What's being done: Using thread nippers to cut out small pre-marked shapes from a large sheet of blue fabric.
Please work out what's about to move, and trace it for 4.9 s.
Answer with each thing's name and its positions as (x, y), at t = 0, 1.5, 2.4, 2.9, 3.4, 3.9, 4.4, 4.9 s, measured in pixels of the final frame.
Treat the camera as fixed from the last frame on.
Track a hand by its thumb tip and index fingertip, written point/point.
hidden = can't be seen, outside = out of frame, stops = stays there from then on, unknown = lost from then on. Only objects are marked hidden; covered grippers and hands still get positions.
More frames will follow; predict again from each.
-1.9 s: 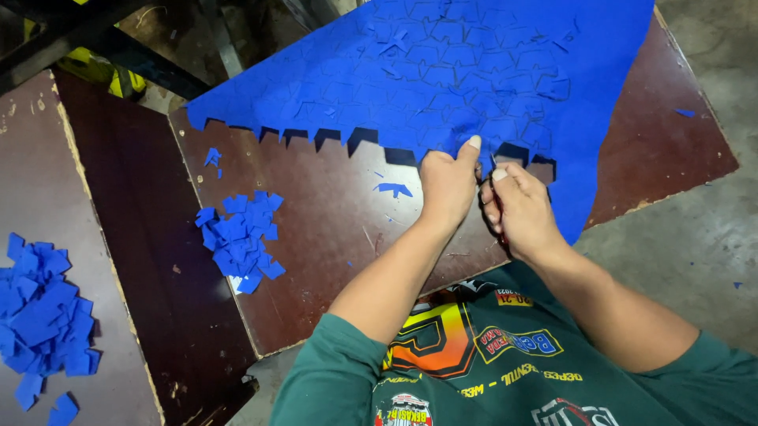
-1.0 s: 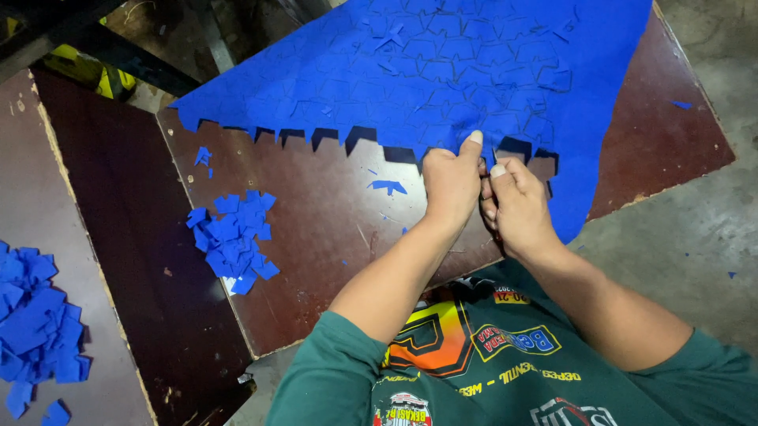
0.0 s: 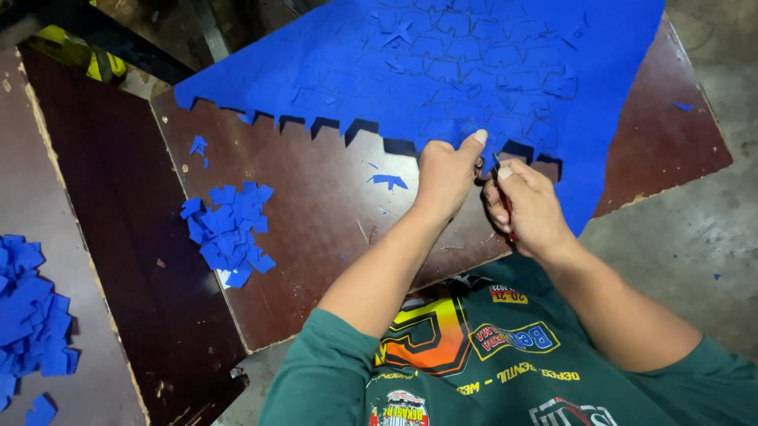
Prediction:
large blue fabric sheet: (448, 70) (453, 72) (454, 71) (455, 75) (430, 65) (381, 85) (397, 96) (415, 85)
left hand: (478, 141)/(476, 165) (488, 140)/(494, 169) (495, 138)/(498, 166) (492, 139)/(496, 164) (457, 131)/(450, 162) (441, 151)/(449, 175) (467, 161)/(486, 179) (462, 152)/(483, 159)
right hand: (499, 168)/(485, 187) (504, 164)/(486, 176) (507, 166)/(492, 169) (510, 166)/(494, 166) (558, 76)/(572, 64) (457, 61)/(460, 47) (467, 78)/(472, 79) (551, 114)/(524, 90)

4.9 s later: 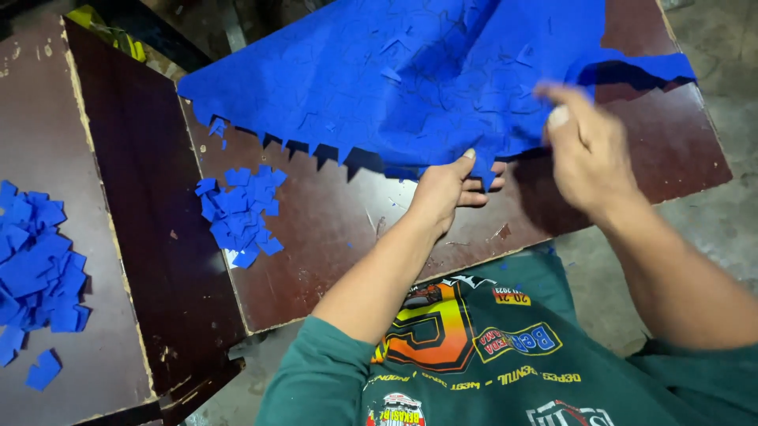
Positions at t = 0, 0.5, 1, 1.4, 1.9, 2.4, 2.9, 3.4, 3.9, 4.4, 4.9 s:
large blue fabric sheet: (432, 83) (437, 79) (446, 86) (457, 77) (463, 86) (462, 84) (469, 83) (468, 88) (469, 87) (468, 89) (471, 93)
red-handled thread nippers: hidden (531, 207) (507, 218) (518, 216) (574, 149) (541, 225) (521, 219) (536, 225) (521, 217) stops
left hand: (473, 150)/(492, 159) (480, 150)/(482, 179) (495, 135)/(481, 146) (511, 124)/(477, 162) (493, 144)/(483, 176) (497, 152)/(498, 184) (510, 131)/(507, 168) (510, 136)/(503, 174) (512, 145)/(511, 178) (509, 144)/(512, 180) (510, 152)/(512, 189)
right hand: (562, 114)/(537, 91) (526, 176)/(507, 167) (506, 186)/(487, 188) (519, 188)/(500, 185) (550, 150)/(560, 126) (543, 193)/(521, 188) (523, 184)/(503, 189) (547, 193)/(526, 190) (523, 185)/(503, 189) stops

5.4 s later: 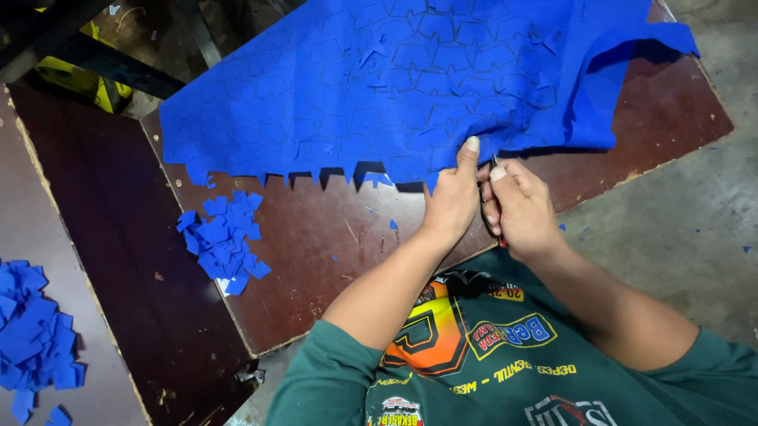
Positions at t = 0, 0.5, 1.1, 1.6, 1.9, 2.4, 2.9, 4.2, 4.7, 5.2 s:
large blue fabric sheet: (430, 85) (431, 83) (431, 84) (431, 85) (427, 83) (412, 81) (421, 75) stops
red-handled thread nippers: (497, 202) (497, 200) (497, 200) (497, 200) (541, 193) (529, 195) (518, 197) (501, 188) stops
left hand: (475, 141)/(488, 168) (474, 137)/(486, 163) (473, 134)/(486, 163) (474, 139)/(484, 167) (472, 135)/(473, 157) (481, 150)/(481, 174) (480, 151)/(483, 168) stops
right hand: (496, 168)/(479, 181) (494, 165)/(479, 179) (494, 164)/(478, 177) (495, 166)/(479, 177) (551, 162)/(524, 167) (546, 50)/(535, 54) (521, 165)/(500, 160) (502, 156)/(485, 172) (502, 153)/(485, 168) (500, 153)/(483, 163)

